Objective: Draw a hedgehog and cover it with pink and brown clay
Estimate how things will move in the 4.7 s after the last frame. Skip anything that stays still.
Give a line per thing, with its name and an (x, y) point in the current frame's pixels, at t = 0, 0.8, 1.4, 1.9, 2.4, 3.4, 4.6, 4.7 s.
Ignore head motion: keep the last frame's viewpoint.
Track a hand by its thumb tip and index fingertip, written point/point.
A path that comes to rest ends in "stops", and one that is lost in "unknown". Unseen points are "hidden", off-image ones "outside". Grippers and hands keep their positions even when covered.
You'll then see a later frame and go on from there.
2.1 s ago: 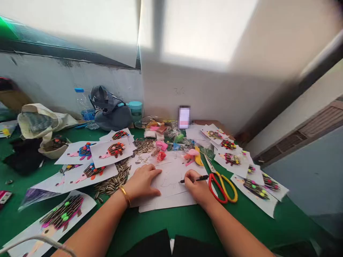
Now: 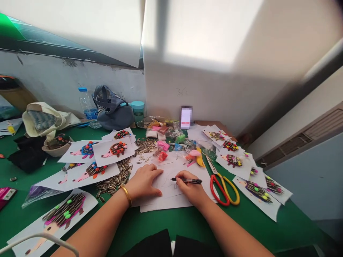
right hand: (178, 179)/(176, 180) (178, 180)/(176, 183) (175, 181)/(173, 182) (175, 182)/(173, 184) (178, 177)/(177, 179) (174, 182)/(172, 184) (180, 174)/(178, 173) (179, 174)/(176, 173)

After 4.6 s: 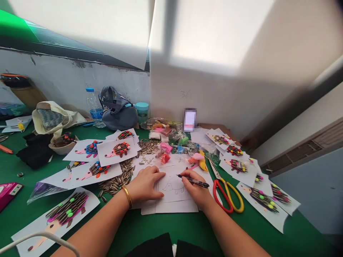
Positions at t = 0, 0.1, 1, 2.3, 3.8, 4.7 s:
black pen: (193, 181) (192, 180) (186, 183) stops
right hand: (183, 177)/(181, 176) (182, 178)/(179, 176) (177, 182)/(173, 178) stops

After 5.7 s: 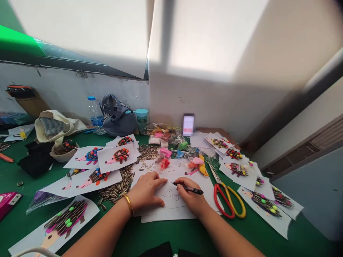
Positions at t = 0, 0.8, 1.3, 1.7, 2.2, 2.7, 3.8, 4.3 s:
right hand: (180, 185)/(175, 183) (177, 188)/(173, 187) (178, 186)/(175, 185) (180, 186)/(175, 186) (180, 187)/(176, 188) (181, 189)/(178, 190) (183, 189)/(179, 191) (184, 188)/(181, 191)

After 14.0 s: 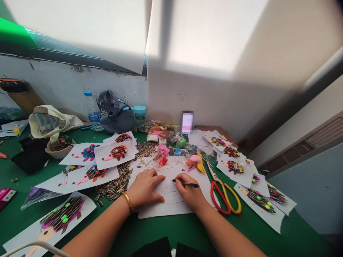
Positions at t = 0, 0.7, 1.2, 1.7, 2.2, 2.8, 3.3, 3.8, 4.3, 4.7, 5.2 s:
black pen: (185, 183) (187, 184) (188, 185) (188, 186) (189, 187) (191, 187) (193, 186) (194, 186) (192, 186) stops
right hand: (178, 180)/(175, 182) (179, 182)/(177, 184) (181, 183)/(179, 185) (181, 184)/(178, 186) (182, 185)/(180, 188) (184, 187)/(182, 190) (185, 186)/(183, 189) (185, 184)/(182, 187) (184, 184)/(181, 186) (182, 183)/(180, 186) (181, 182)/(179, 183)

